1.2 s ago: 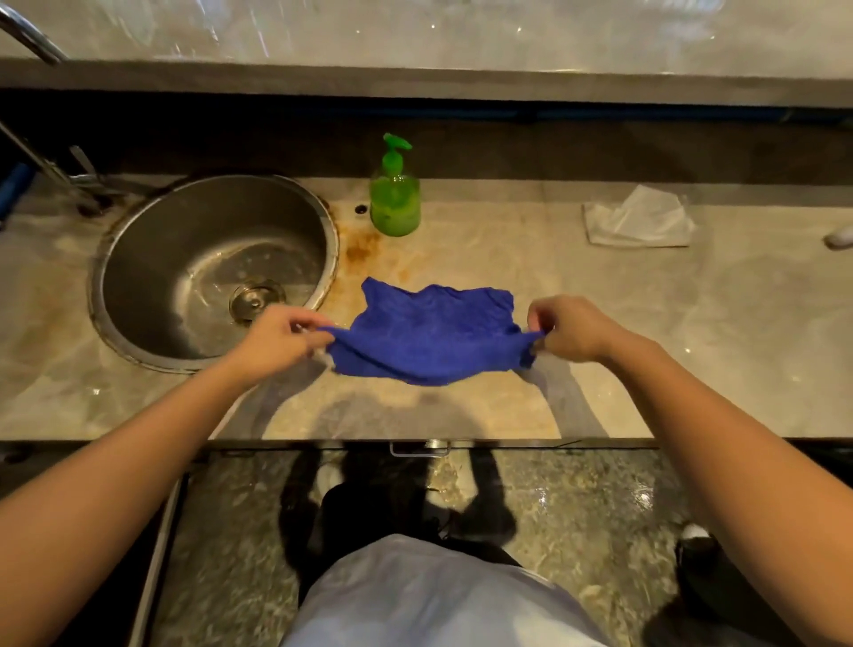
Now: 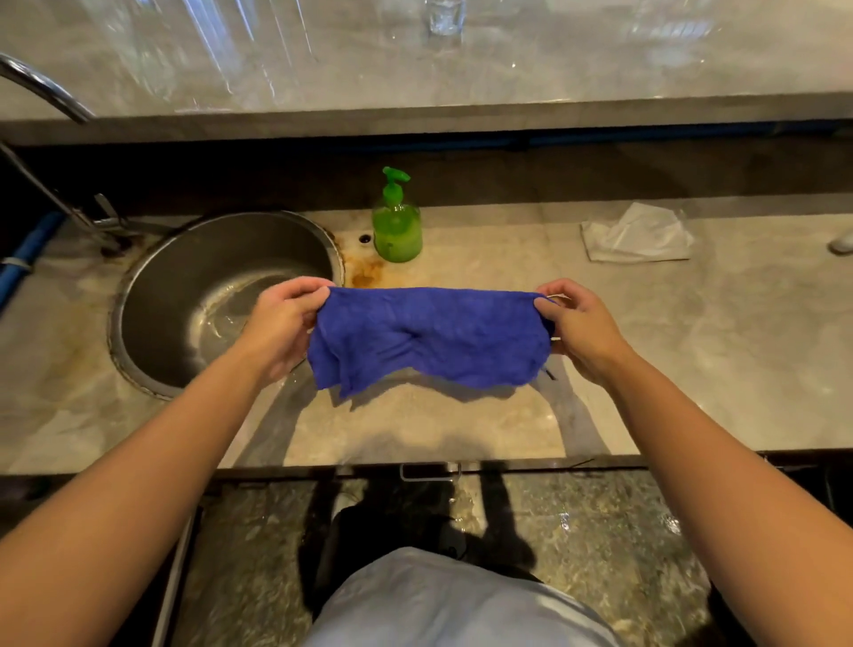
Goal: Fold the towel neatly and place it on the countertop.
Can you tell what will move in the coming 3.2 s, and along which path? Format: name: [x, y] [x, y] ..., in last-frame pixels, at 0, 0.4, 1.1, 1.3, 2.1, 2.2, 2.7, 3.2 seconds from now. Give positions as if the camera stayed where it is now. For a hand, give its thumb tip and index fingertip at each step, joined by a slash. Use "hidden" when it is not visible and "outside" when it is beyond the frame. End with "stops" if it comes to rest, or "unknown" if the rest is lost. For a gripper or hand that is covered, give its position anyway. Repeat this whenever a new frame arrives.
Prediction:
blue towel: [429, 336] [432, 368] [437, 366] [437, 366] [427, 365] [421, 364] [383, 366] [384, 367]
left hand: [329, 297]/[338, 291] [373, 338]/[375, 320] [411, 364]/[398, 323] [417, 365]/[402, 321] [527, 364]/[488, 369] [499, 363]/[476, 367] [373, 376]/[374, 392] [383, 381]/[363, 335]
right hand: [537, 305]/[535, 302] [493, 341]/[496, 325] [455, 360]/[463, 324] [491, 349]/[504, 320] [498, 324]/[500, 324] [489, 322]/[489, 317] [371, 313]/[374, 309] [392, 410]/[401, 340]

